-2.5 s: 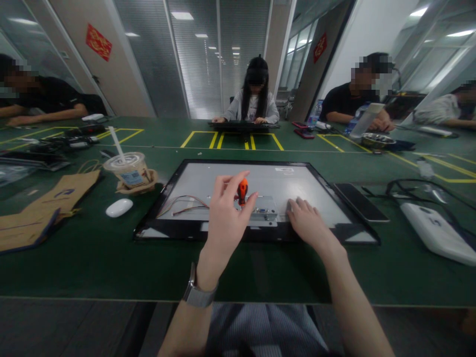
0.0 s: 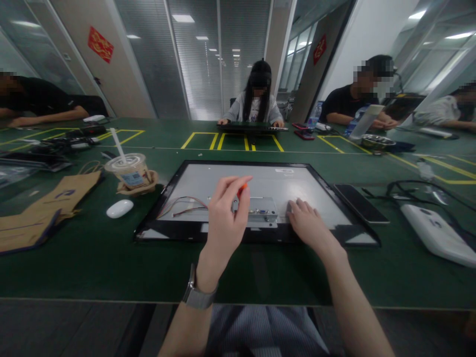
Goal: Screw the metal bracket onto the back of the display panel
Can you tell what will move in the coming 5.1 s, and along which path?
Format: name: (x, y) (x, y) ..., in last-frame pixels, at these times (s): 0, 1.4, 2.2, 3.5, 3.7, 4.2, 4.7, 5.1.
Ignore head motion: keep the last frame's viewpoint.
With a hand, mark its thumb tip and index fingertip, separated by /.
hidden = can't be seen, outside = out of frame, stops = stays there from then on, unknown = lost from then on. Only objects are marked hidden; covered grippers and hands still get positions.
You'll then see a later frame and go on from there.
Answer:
left hand: (247, 190)/(255, 179) (237, 188)/(248, 176) (248, 190)/(251, 179) (239, 179)/(244, 175) (245, 183)/(248, 182) (241, 177)/(244, 175) (238, 176)/(246, 167) (235, 175)/(244, 169)
right hand: (291, 212)/(290, 203) (291, 212)/(290, 204) (291, 212)/(290, 204) (273, 196)/(268, 188) stops

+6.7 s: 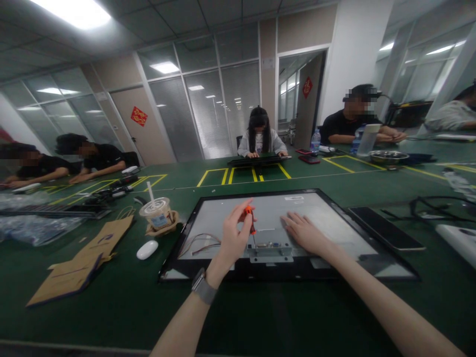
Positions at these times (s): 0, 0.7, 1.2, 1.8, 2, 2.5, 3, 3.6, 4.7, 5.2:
orange and black screwdriver: (252, 226) (252, 227) (258, 227) (269, 229) (270, 230) (276, 234) (274, 234) (271, 232) (270, 232) (268, 228)
left hand: (250, 215)/(254, 202) (257, 221)/(258, 205) (255, 219)/(251, 202) (268, 225)/(263, 213) (269, 226)/(264, 213) (276, 229)/(277, 222) (272, 227)/(276, 218) (268, 222)/(272, 214) (267, 221)/(272, 214) (260, 219)/(267, 207)

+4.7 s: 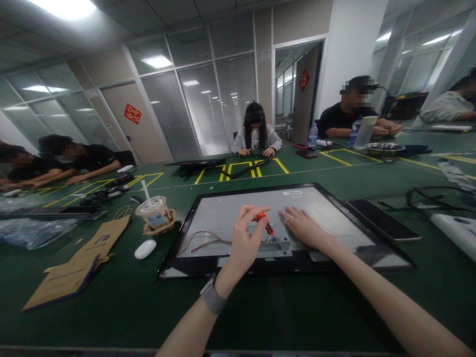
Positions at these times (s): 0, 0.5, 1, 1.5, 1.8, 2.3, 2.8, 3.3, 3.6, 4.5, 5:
orange and black screwdriver: (269, 227) (267, 224) (270, 230) (274, 235) (272, 234) (274, 235) (276, 235) (278, 234) (279, 234) (289, 243) (268, 228)
left hand: (265, 217)/(270, 209) (258, 215)/(265, 203) (262, 221)/(270, 209) (266, 229)/(275, 216) (265, 226)/(274, 211) (266, 232)/(276, 215) (272, 235)/(280, 216) (277, 236)/(284, 215) (278, 238)/(286, 216) (294, 255)/(311, 238) (261, 221)/(267, 204)

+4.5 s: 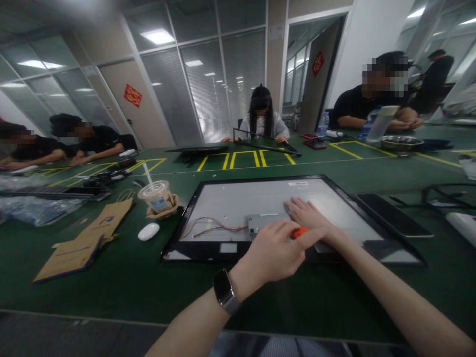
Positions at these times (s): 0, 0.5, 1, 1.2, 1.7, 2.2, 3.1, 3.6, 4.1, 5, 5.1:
orange and black screwdriver: (297, 234) (276, 218) (275, 216) (274, 216) (275, 215) (275, 215) (277, 214) (274, 216) stops
left hand: (301, 245)/(322, 230) (268, 210)/(276, 193) (268, 204)/(273, 194) (265, 203)/(272, 193) (264, 203)/(273, 191) (266, 204)/(275, 191) (268, 205)/(276, 194) (267, 204)/(273, 193) (268, 207)/(275, 195) (271, 208)/(265, 185) (273, 210)/(263, 185)

